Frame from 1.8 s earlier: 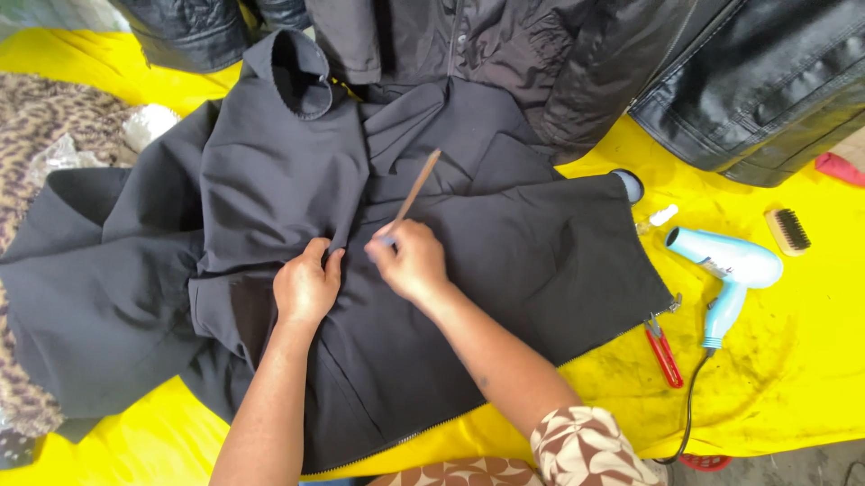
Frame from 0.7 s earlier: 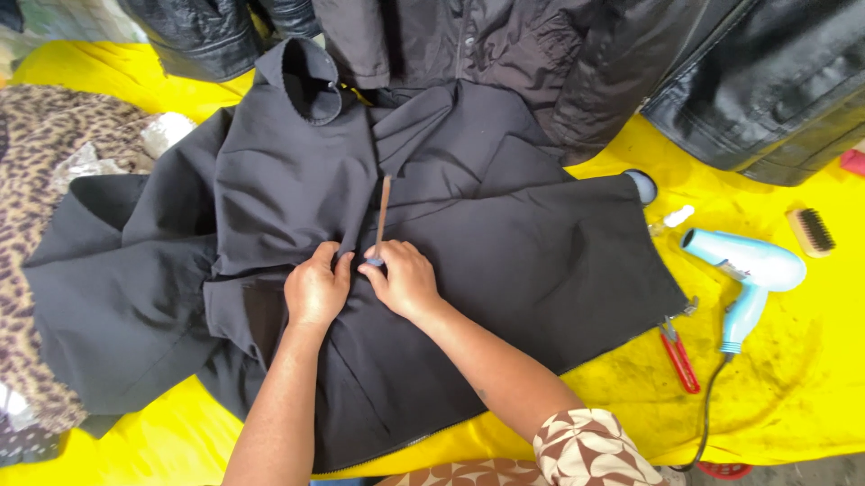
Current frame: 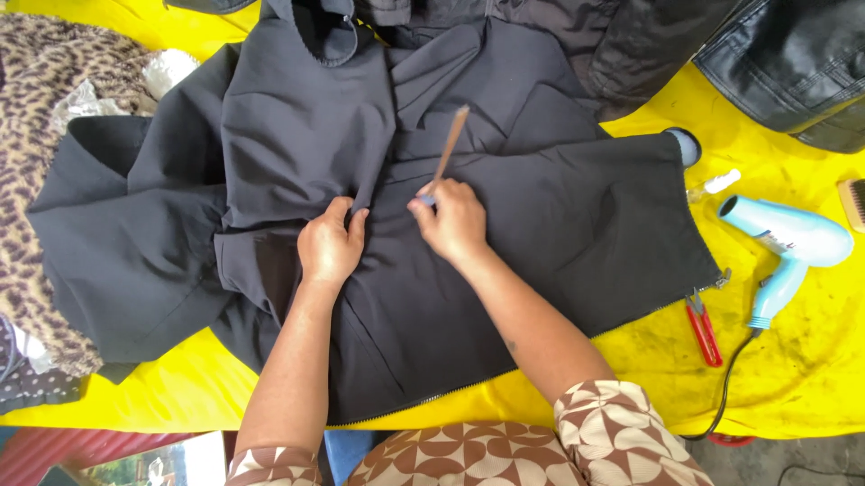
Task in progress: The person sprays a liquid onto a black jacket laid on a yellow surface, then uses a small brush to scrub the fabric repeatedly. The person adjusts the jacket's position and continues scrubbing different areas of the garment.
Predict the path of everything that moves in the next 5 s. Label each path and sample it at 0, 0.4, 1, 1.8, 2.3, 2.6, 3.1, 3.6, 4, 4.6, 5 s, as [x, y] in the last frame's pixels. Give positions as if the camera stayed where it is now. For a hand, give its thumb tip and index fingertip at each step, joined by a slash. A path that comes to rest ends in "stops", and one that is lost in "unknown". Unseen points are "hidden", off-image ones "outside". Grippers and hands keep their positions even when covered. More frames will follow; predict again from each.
wooden-handled brush with blue pad: [445, 157] [427, 174] [454, 167] [405, 194] [411, 195] [434, 170] [426, 167] [439, 185] [446, 173] [446, 227] [464, 195]
black fabric jacket: [385, 209] [377, 211] [383, 211] [374, 212] [370, 212] [374, 212] [374, 216] [370, 215] [368, 220] [365, 231] [370, 216]
right hand: [409, 207]/[421, 197] [399, 223]/[411, 215] [417, 218]/[429, 209] [381, 246]/[391, 235] [380, 249]/[389, 237] [389, 229]/[399, 220] [384, 224]/[396, 215] [385, 238]/[397, 227] [388, 232]/[399, 224] [387, 256]/[393, 253] [395, 236]/[404, 232]

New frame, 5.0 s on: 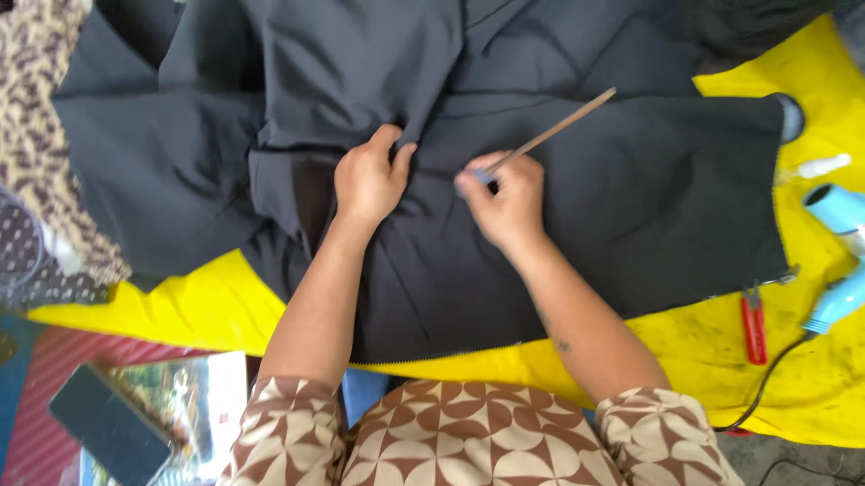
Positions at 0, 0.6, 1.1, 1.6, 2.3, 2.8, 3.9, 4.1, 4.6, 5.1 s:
wooden-handled brush with blue pad: [543, 136] [474, 166] [486, 146] [473, 147] [506, 102] [512, 85] [513, 73] [475, 134] [484, 144] [470, 153]
right hand: [456, 174]/[466, 171] [429, 196]/[442, 185] [433, 185]/[447, 179] [436, 187]/[454, 186] [455, 159]/[466, 151] [458, 145]/[476, 138] [454, 132]/[469, 122] [428, 170]/[443, 158] [436, 189]/[450, 176] [429, 197]/[444, 190]

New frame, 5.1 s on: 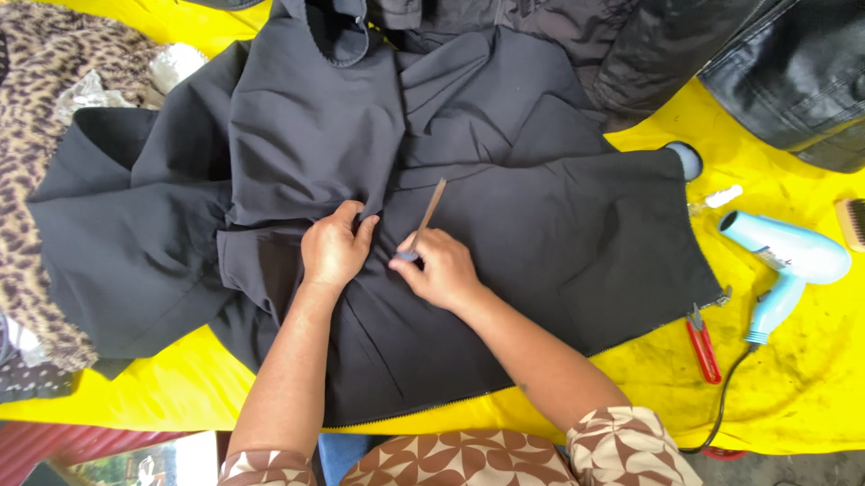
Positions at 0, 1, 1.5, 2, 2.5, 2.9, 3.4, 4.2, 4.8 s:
wooden-handled brush with blue pad: [426, 219] [420, 228] [449, 227] [469, 200] [466, 190] [456, 188] [456, 186] [433, 246] [443, 210]
left hand: [373, 220]/[361, 213] [377, 228]/[363, 217] [375, 224]/[363, 217] [385, 223]/[374, 197] [405, 258]/[407, 237] [399, 251]/[407, 236] stops
right hand: [394, 260]/[406, 252] [392, 274]/[404, 265] [408, 267]/[418, 259] [421, 247]/[431, 238] [423, 240]/[432, 230] [423, 235]/[431, 228] [423, 236]/[432, 230] [404, 279]/[414, 270] [416, 257]/[424, 248]

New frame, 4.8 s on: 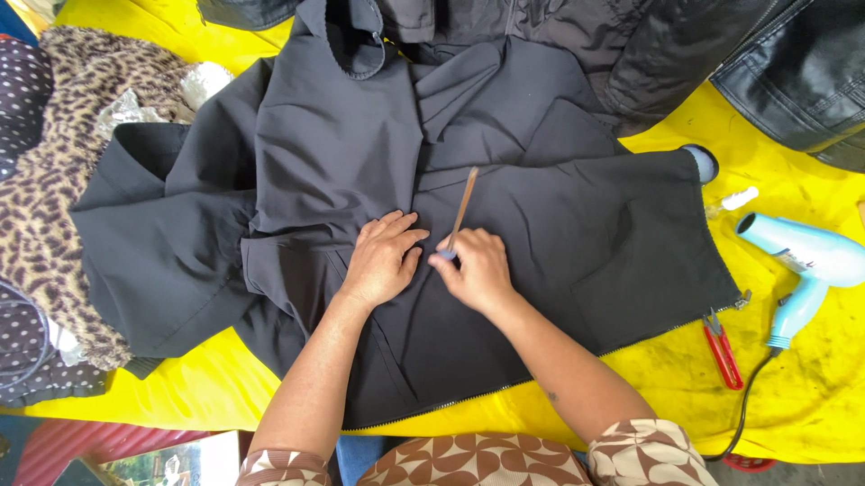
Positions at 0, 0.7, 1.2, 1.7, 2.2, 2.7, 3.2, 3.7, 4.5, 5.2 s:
wooden-handled brush with blue pad: [461, 213] [475, 199] [494, 202] [479, 202] [480, 207] [470, 208] [468, 212] [471, 210] [482, 208] [517, 196]
left hand: [417, 250]/[425, 237] [418, 250]/[425, 236] [418, 250]/[425, 236] [416, 248]/[424, 234] [417, 248]/[425, 235] [417, 247]/[426, 234] [418, 248]/[427, 234] [418, 249]/[428, 234] [406, 234]/[394, 212] [383, 225]/[386, 222]
right hand: [435, 259]/[442, 251] [434, 246]/[445, 237] [441, 245]/[449, 241] [436, 249]/[443, 241] [432, 251]/[440, 245] [434, 252]/[443, 247] [431, 255]/[438, 247] [432, 251]/[439, 241] [442, 254]/[452, 247] [463, 238]/[470, 230]

